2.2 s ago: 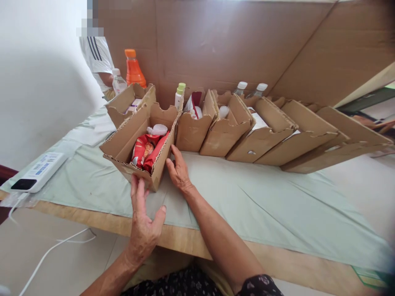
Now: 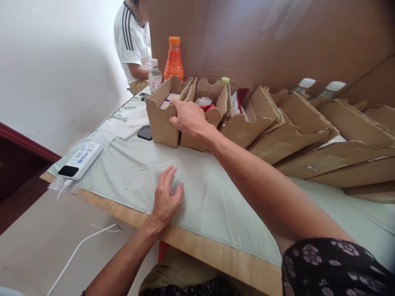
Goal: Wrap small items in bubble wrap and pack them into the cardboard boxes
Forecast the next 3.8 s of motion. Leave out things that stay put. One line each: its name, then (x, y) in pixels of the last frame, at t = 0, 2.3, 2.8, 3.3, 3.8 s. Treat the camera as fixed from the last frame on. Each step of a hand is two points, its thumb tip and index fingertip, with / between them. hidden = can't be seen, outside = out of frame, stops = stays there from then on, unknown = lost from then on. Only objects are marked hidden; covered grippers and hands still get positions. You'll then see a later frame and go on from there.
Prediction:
cardboard box with white and purple packs: (168, 112) hidden (307, 184) stops
bubble wrap sheet: (123, 128) (145, 106) (213, 189) (276, 254) (258, 247)
left hand: (179, 184)/(177, 168) (149, 119)/(143, 105) (212, 192)/(198, 168) (253, 258)/(250, 241) (239, 211)/(242, 196)

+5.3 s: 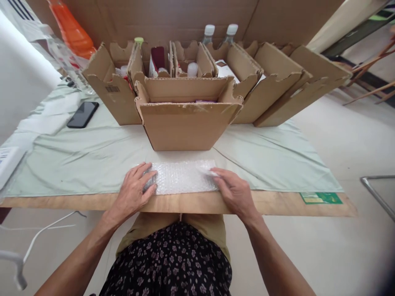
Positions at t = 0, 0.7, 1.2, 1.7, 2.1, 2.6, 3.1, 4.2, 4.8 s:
bubble wrap sheet: (182, 177) (191, 176) (190, 175) (189, 177) (196, 178) (167, 174) (162, 174) (165, 175) (162, 179)
left hand: (152, 183)/(156, 174) (182, 184)/(184, 163) (179, 188)/(179, 167) (182, 199)/(186, 181) (190, 198)/(194, 186) (155, 172)/(149, 182) (144, 169)/(139, 155) (152, 180)/(156, 170) (148, 179)/(143, 157)
right hand: (215, 176)/(209, 173) (185, 175)/(182, 158) (207, 180)/(212, 161) (250, 178)/(252, 174) (242, 176)/(248, 174) (190, 176)/(185, 170) (179, 177)/(174, 174) (188, 168)/(192, 166) (190, 181)/(194, 182)

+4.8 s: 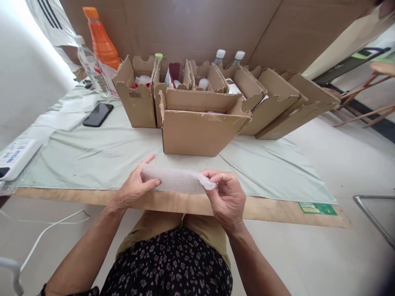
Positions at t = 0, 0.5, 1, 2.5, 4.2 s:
cardboard box with white and purple packs: (201, 123) (201, 123) (201, 123) (201, 123) (238, 151)
bubble wrap sheet: (177, 179) (191, 172) (211, 91) (204, 109) (226, 148)
left hand: (162, 179)/(156, 158) (163, 171)/(167, 171) (178, 95)/(172, 95) (188, 93)/(188, 94) (207, 174)/(172, 133)
right hand: (206, 181)/(209, 183) (218, 176)/(219, 167) (241, 99)/(244, 104) (247, 100)/(237, 104) unknown

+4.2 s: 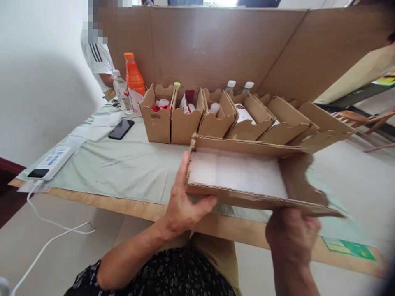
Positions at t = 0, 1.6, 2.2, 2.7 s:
cardboard box with white and purple packs: (247, 177) (122, 123) (134, 110) (132, 110)
bubble wrap sheet: (236, 173) (121, 116) (134, 102) (134, 102)

